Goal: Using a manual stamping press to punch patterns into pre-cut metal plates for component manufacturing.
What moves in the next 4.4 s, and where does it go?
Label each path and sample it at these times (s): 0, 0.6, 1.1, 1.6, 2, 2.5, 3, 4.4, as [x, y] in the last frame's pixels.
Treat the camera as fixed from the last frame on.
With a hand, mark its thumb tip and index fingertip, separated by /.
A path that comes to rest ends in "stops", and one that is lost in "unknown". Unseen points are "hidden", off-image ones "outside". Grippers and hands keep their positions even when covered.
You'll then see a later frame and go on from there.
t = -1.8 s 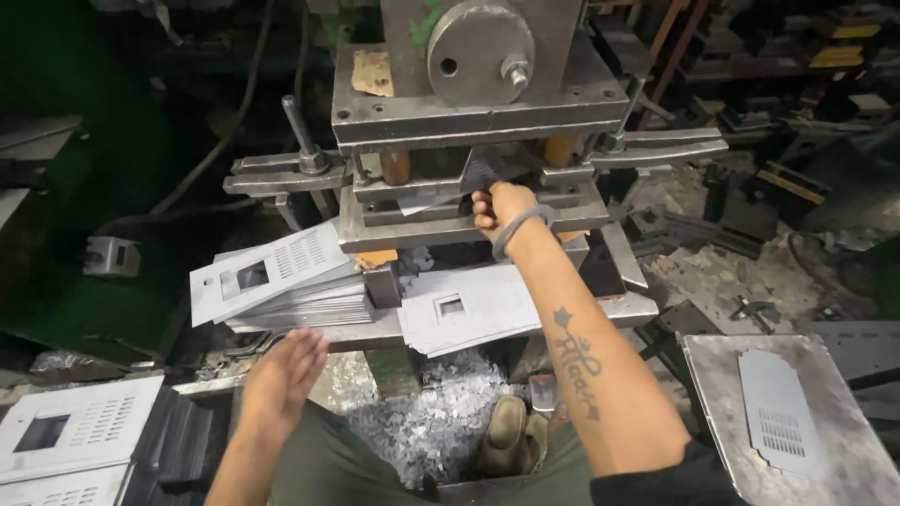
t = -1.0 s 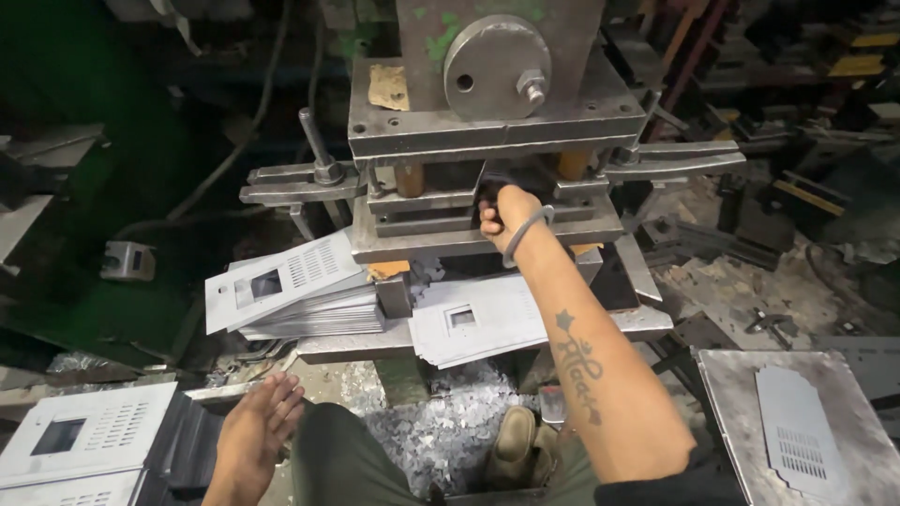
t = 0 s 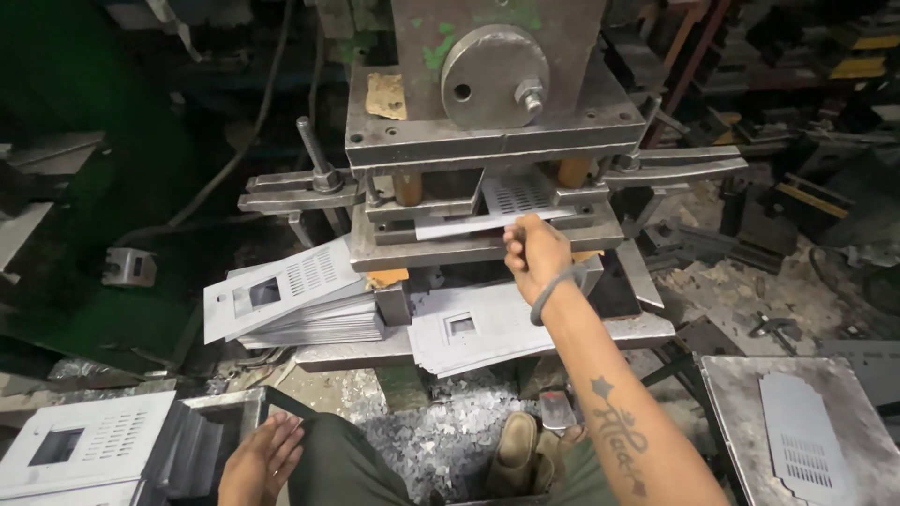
gray metal plate with window and vent slots: [495, 211] [492, 184] [498, 198] [491, 236] [485, 323] stops
gray metal plate with window and vent slots: [281, 288] [281, 288] [281, 288] [203, 327] [321, 288] [502, 212] [499, 185] [493, 232]
gray metal plate with window and vent slots: hidden hidden hidden [300, 286] [300, 286] [300, 286] [300, 286] [257, 309]
left hand: [268, 423]/[282, 418] [252, 428]/[269, 425] [197, 343]/[217, 344] [133, 395]/[139, 393] [224, 350]/[237, 349] [412, 248]/[433, 248] [296, 365]/[311, 362] [201, 376]/[208, 371]
right hand: [522, 216]/[517, 225] [500, 210]/[493, 203] [502, 215]/[497, 206] [520, 253]/[514, 258] [508, 357]/[500, 368] [504, 217]/[489, 222] [512, 206]/[503, 204] [517, 244]/[512, 252]

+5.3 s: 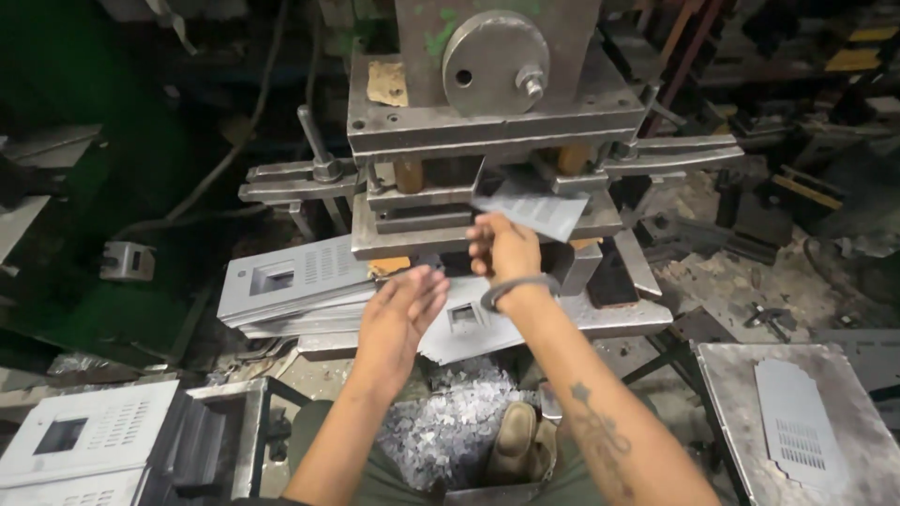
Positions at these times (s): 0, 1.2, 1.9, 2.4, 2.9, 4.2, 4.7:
gray metal plate with window and vent slots: [523, 211] [500, 176] [489, 204] [484, 316] stops
gray metal plate with window and vent slots: [294, 277] [294, 277] [290, 278] [282, 297] [494, 262] [497, 176] [498, 183]
left hand: [412, 276]/[426, 271] [342, 329]/[291, 268] [279, 310]/[294, 278] [272, 361]/[263, 324] [410, 308]/[387, 249] [350, 341]/[297, 266] [317, 327]/[298, 268]
right hand: [497, 213]/[484, 220] [503, 204]/[494, 203] [520, 201]/[513, 207] [507, 351]/[498, 360] [518, 281]/[507, 276] [502, 201]/[493, 200] [503, 205]/[495, 200]

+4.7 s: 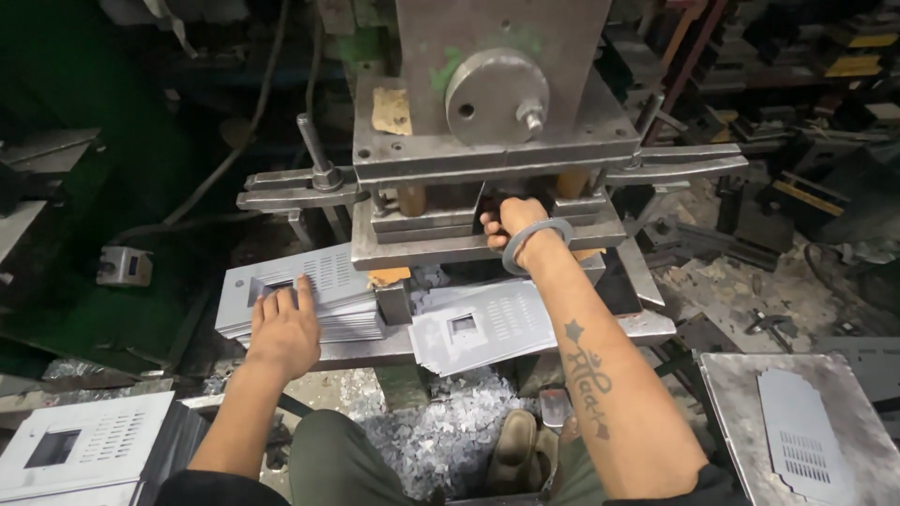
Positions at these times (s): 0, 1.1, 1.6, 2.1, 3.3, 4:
gray metal plate with window and vent slots: [498, 193] [481, 326] stops
gray metal plate with window and vent slots: [295, 285] [249, 295] [477, 276] [490, 232] [494, 186] [496, 195]
left hand: [314, 336]/[295, 276] [214, 329]/[234, 286] [332, 329]/[312, 268] [325, 342]/[286, 280] [322, 345]/[286, 285] [311, 337]/[290, 283]
right hand: [503, 214]/[494, 209] [475, 356]/[460, 361] [524, 289]/[508, 293] [535, 232]/[522, 236] [495, 206]/[490, 213] [506, 204]/[495, 200]

